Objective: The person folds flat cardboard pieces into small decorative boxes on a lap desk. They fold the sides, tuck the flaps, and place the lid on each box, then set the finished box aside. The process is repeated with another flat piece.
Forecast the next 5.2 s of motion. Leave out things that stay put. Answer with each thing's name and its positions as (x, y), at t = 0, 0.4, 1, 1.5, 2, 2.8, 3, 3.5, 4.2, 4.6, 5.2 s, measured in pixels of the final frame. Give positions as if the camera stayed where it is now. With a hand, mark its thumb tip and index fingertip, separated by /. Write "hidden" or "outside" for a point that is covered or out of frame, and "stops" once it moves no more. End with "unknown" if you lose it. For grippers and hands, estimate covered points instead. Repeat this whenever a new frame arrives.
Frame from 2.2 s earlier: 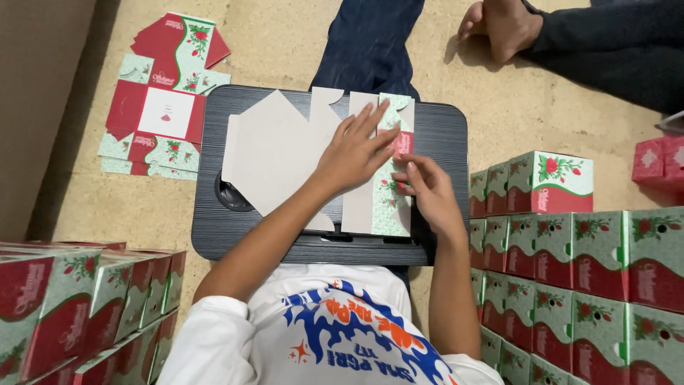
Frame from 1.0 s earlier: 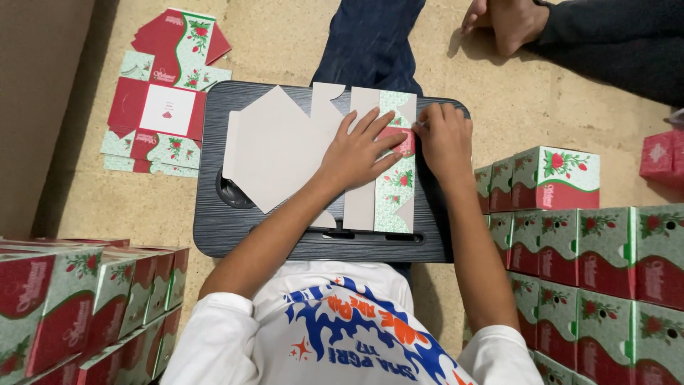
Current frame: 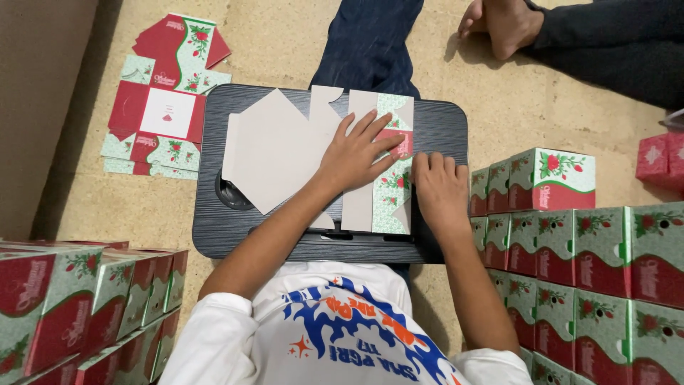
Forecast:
red and green floral cardboard box blank: (326, 159) (326, 159) (328, 159) (362, 162) (361, 154) (341, 160) (342, 160) (342, 162) stops
left hand: (398, 157)/(401, 140) (398, 157)/(401, 140) (396, 148)/(405, 116) (366, 175)/(364, 147) (384, 173)/(390, 143) (383, 135)/(383, 112) (389, 140)/(387, 116) (389, 141)/(392, 118) (387, 141)/(388, 123) (387, 143)/(390, 120) (388, 132)/(393, 109)
right hand: (410, 177)/(423, 175) (409, 191)/(422, 189) (366, 207)/(390, 153) (488, 188)/(470, 162) (404, 166)/(400, 147) (377, 172)/(377, 149) (397, 156)/(391, 148) (399, 122)/(397, 119) (396, 151)/(391, 105) (396, 182)/(391, 136) (348, 236)/(371, 181)

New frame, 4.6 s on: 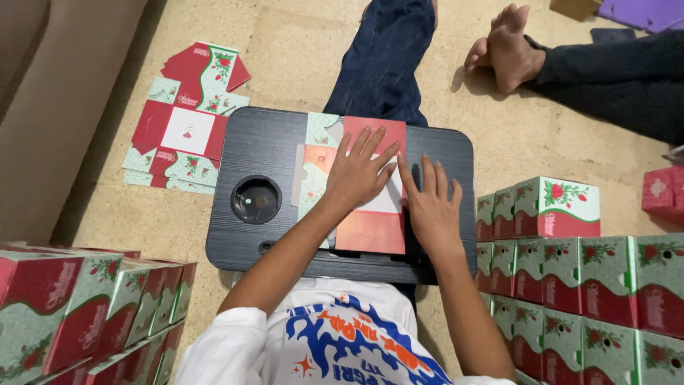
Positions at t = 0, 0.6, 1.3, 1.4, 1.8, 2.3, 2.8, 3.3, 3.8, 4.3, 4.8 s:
red and green floral cardboard box blank: (352, 183) (354, 184) (358, 193) (360, 191) (427, 184) (357, 166) (348, 174) (341, 172) stops
left hand: (395, 164)/(399, 143) (397, 154)/(402, 133) (350, 188)/(343, 155) (339, 183)/(341, 147) (371, 198)/(367, 170) (362, 205)/(365, 174) (408, 220)/(398, 205) (406, 153)/(407, 132) stops
right hand: (404, 202)/(399, 158) (355, 252)/(379, 199) (366, 257)/(381, 209) (393, 254)/(408, 204) (468, 241)/(462, 221) (380, 229)/(382, 191) (354, 239)/(351, 209) (410, 162)/(411, 158) (417, 145)/(422, 141) (409, 175)/(422, 171) (407, 200)/(419, 197)

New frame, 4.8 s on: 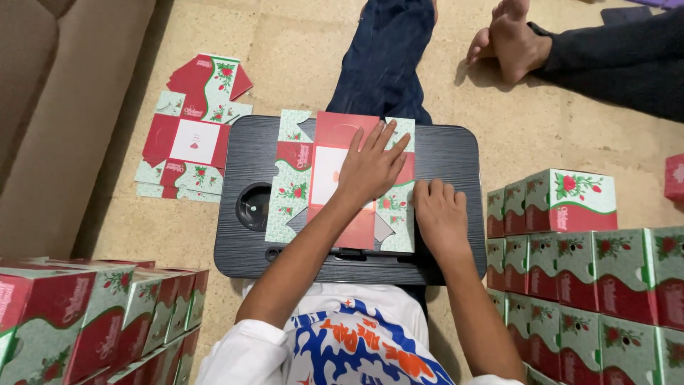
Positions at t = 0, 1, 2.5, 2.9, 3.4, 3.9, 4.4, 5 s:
red and green floral cardboard box blank: (343, 180) (345, 181) (381, 187) (371, 198) (340, 183) stops
left hand: (406, 156)/(410, 136) (305, 187)/(275, 164) (380, 204)/(406, 197) (438, 215)/(436, 190) (397, 205)/(395, 177) (393, 154)/(398, 149) (407, 167)/(407, 158) (408, 171)/(413, 158)
right hand: (412, 204)/(424, 200) (387, 240)/(397, 211) (386, 259)/(403, 225) (484, 217)/(481, 202) (436, 167)/(446, 145) (438, 162)/(438, 152) (441, 166)/(433, 163) (414, 172)/(415, 153)

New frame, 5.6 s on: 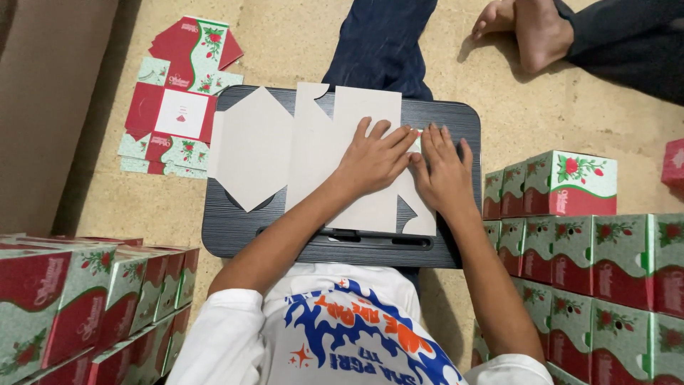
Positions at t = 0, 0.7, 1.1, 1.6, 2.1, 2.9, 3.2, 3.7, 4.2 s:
right hand: (411, 154)/(423, 131) (436, 152)/(431, 129) (459, 148)/(463, 124) (410, 251)/(423, 216) (412, 247)/(422, 217) (415, 237)/(421, 212) (420, 235)/(429, 205) (491, 216)/(478, 212) (428, 192)/(434, 196)

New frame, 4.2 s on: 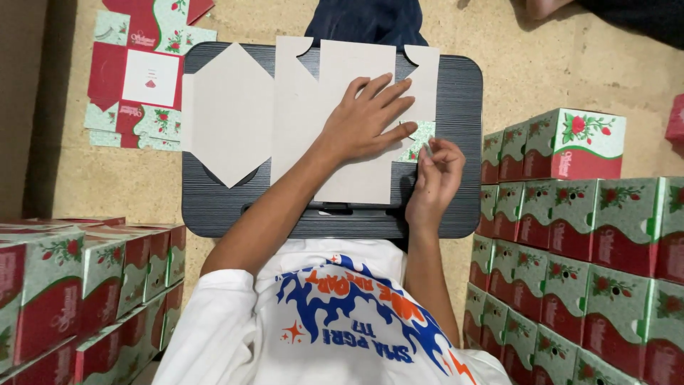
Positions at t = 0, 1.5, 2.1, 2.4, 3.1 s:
red and green floral cardboard box blank: (315, 120) (316, 118) (314, 122) (313, 122) (333, 124)
left hand: (416, 126)/(411, 101) (412, 132)/(411, 98) (408, 123)/(409, 103) (414, 159)/(416, 111) (382, 221)/(400, 154)
right hand: (425, 158)/(432, 162) (437, 173)/(422, 163) (455, 175)/(447, 159) (450, 189)/(445, 166) (456, 180)/(461, 173)

